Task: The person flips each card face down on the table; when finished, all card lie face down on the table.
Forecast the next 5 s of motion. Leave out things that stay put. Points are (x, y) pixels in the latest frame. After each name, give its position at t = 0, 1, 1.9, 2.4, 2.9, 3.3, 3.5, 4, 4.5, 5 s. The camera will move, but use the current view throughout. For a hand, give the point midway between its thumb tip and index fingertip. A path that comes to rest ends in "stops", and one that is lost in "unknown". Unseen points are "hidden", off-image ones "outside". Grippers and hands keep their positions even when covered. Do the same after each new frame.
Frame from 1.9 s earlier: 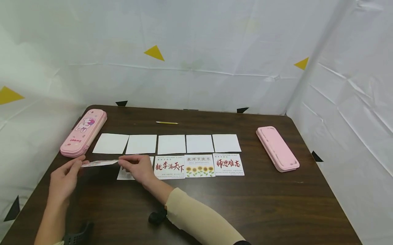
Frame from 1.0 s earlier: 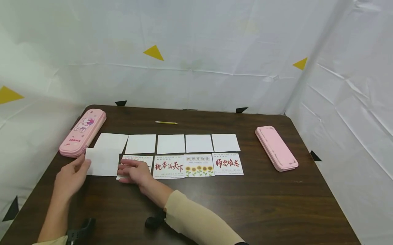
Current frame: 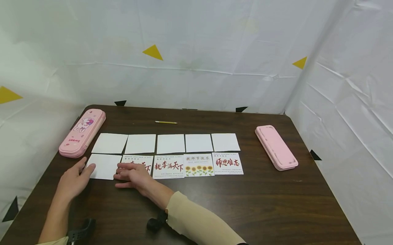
white card with red calligraphy 桃李满天下: (137, 165) (137, 165) (134, 167) (134, 167) (133, 166) (134, 164) (135, 158) (135, 159) (134, 165) (135, 166)
left hand: (95, 159) (120, 162) (124, 162) (124, 161) (125, 161) (123, 158) (120, 155) (122, 153) (124, 155) (128, 158)
right hand: (123, 168) (157, 162) (157, 162) (154, 161) (150, 160) (155, 156) (156, 154) (155, 156) (155, 165) (155, 164)

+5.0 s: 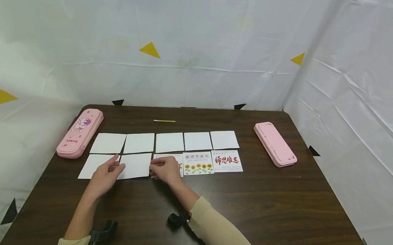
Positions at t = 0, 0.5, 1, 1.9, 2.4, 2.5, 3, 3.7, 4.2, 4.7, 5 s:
left hand: (127, 158) (128, 157) (151, 162) (159, 164) stops
right hand: (154, 163) (155, 162) (180, 158) (187, 159) (186, 159) (186, 159) (186, 159) (188, 156) stops

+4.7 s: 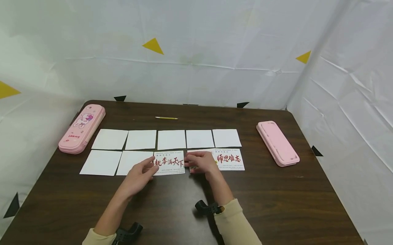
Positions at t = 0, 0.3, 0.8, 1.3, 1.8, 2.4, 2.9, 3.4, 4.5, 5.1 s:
white card with red calligraphy 桃李满天下: (169, 163) (168, 163) (169, 163) (168, 162) (172, 161) (168, 155) (169, 150) (170, 159) stops
left hand: (160, 160) (160, 159) (160, 159) (160, 159) (159, 157) (153, 151) (154, 152) (159, 156) (160, 155) (184, 155)
right hand: (189, 154) (188, 154) (189, 154) (185, 153) (187, 152) (186, 154) (186, 151) (188, 157) (189, 157) (216, 151)

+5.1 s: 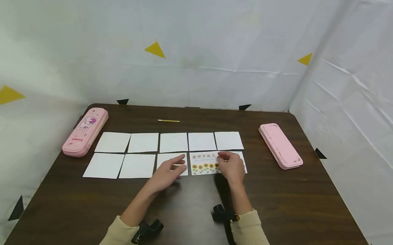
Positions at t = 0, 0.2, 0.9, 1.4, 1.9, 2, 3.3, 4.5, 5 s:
white card with sunflowers: (204, 163) (205, 163) (205, 163) (206, 163) (207, 162) (207, 162) (206, 152) (205, 160) (206, 160)
left hand: (187, 158) (195, 158) (196, 159) (194, 160) (194, 159) (194, 158) (191, 154) (195, 159) (196, 160)

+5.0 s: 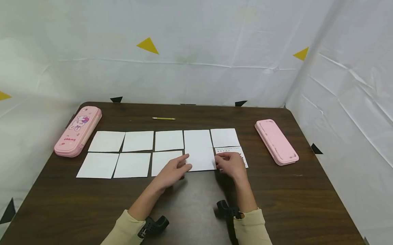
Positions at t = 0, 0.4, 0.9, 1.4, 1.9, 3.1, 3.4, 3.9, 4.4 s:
left hand: (192, 158) (192, 158) (210, 158) (223, 156) (223, 155) (218, 151) (216, 149) (218, 148) (220, 151)
right hand: (217, 155) (217, 155) (241, 151) (247, 154) (247, 154) (251, 151) (250, 147) (247, 152) (248, 158)

